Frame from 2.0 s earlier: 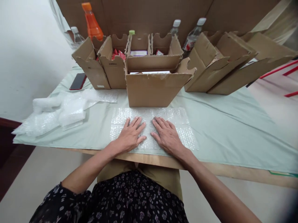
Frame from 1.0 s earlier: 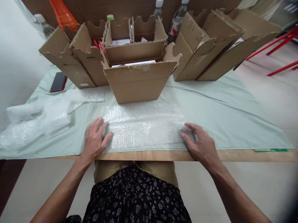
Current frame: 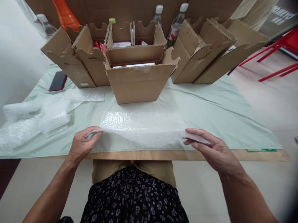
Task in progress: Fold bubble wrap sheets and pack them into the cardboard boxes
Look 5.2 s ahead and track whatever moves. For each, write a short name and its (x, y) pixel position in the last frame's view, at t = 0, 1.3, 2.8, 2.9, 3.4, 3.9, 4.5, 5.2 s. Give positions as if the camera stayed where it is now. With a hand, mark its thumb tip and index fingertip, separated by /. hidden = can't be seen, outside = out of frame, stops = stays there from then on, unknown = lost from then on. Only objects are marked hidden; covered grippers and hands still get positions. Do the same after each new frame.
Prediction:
large bubble wrap sheet: (143, 129) (139, 122) (112, 125) (111, 126) (106, 118) (107, 117) (108, 117) (109, 119)
left hand: (100, 133)/(102, 131) (102, 123)/(98, 127) (115, 141)/(119, 138) (113, 141)/(117, 138) (99, 136)/(93, 121) (101, 134)/(97, 122) (106, 140)/(109, 135) (103, 133)/(106, 129)
right hand: (190, 141)/(184, 131) (170, 117)/(173, 118) (126, 157)/(120, 157) (125, 159)/(120, 159) (115, 133)/(120, 114) (120, 139)/(112, 134) (120, 135)/(115, 136) (119, 138)/(114, 135)

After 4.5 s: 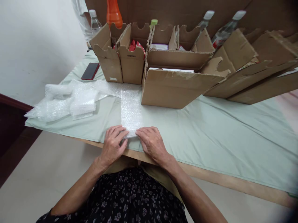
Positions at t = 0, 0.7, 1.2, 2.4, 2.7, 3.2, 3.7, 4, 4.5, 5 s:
large bubble wrap sheet: (132, 115) (132, 117) (134, 124) (133, 132) (133, 133) (134, 132) (137, 141) (147, 134) (154, 139) (161, 126)
left hand: (126, 137)/(130, 133) (125, 130)/(127, 126) (127, 137)/(129, 134) (128, 138)/(129, 130) (128, 132)/(129, 127) (128, 133)/(119, 120) (135, 136)/(134, 121) (145, 138)/(139, 117) (151, 143)/(155, 130) (150, 117)/(155, 107)
right hand: (140, 136)/(134, 135) (139, 138)/(134, 134) (143, 136)/(139, 132) (138, 139)/(136, 134) (138, 139)/(137, 131) (139, 138)/(139, 132) (139, 147)/(141, 129) (147, 138)/(148, 130) (157, 139)/(158, 123) (169, 122)/(169, 122)

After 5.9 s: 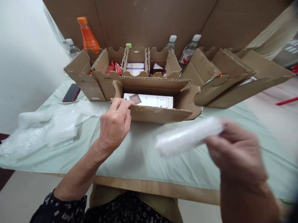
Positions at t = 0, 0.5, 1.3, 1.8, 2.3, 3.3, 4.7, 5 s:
large bubble wrap sheet: (189, 136) (183, 84) (171, 95) (172, 94) (172, 94) (172, 94) hidden hidden
cardboard box with white carton: (154, 107) (150, 106) (147, 107) (151, 104) (133, 117) (206, 139) (192, 100) (194, 97)
left hand: (126, 109)/(134, 104) (126, 110)/(133, 108) (125, 111)/(129, 101) (134, 115)/(129, 100) (115, 132)/(106, 118) (164, 123)/(164, 113) (160, 132)/(164, 126) (160, 132)/(164, 126)
right hand: (205, 133)/(202, 127) (184, 86)/(191, 70) (174, 93)/(172, 92) (165, 114)/(168, 107) (155, 130)/(158, 122) (189, 166)/(235, 157) (180, 123)/(213, 112) (178, 124)/(195, 112)

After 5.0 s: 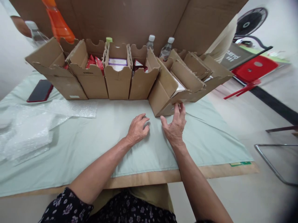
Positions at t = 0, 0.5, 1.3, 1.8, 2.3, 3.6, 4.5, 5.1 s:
cardboard box with white carton: (174, 90) (169, 83) (161, 61) stops
cardboard box with dark red packet: (143, 76) (143, 76) (143, 76) (142, 76) (149, 94) (150, 99) (152, 95) (147, 95)
small bubble wrap sheet: (76, 108) (76, 108) (76, 108) (76, 108) (76, 108) (76, 108) (76, 108) (77, 102)
left hand: (146, 126)/(149, 120) (147, 127)/(151, 121) (147, 127)/(151, 123) (147, 126)/(151, 120) (123, 106)/(122, 101) (119, 104)/(120, 96) (114, 107)/(117, 101) unknown
right hand: (161, 117)/(174, 105) (160, 110)/(168, 96) (164, 97)/(167, 85) (145, 77)/(141, 68) (160, 105)/(157, 104) (158, 110)/(161, 108) (148, 126)/(151, 128) (85, 114)/(83, 111)

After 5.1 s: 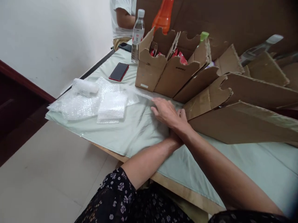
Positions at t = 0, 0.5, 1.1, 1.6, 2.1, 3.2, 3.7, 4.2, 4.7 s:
small bubble wrap sheet: (148, 95) (213, 157) (207, 160) (213, 172) (208, 177) (210, 170) (207, 170) stops
right hand: (152, 109)/(149, 104) (243, 168)/(237, 165) (223, 173)/(213, 171) (238, 186)/(226, 182) (231, 180)/(222, 180) (236, 174)/(238, 158) (198, 170)/(201, 151) (208, 180)/(216, 161) (243, 221)/(236, 198)

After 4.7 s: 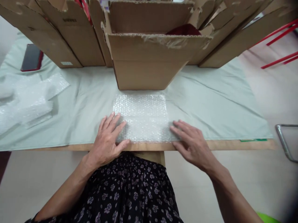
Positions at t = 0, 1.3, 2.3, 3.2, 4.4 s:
small bubble wrap sheet: (142, 118) (143, 118) (140, 125) (134, 114) (135, 119)
left hand: (126, 137)/(126, 122) (118, 115)/(118, 114) (133, 108)/(139, 99) (125, 124)/(126, 112) (123, 126)/(118, 114)
right hand: (172, 138)/(167, 126) (165, 119)/(169, 111) (150, 151)/(150, 137) (147, 137)/(142, 129) (142, 124)/(139, 119)

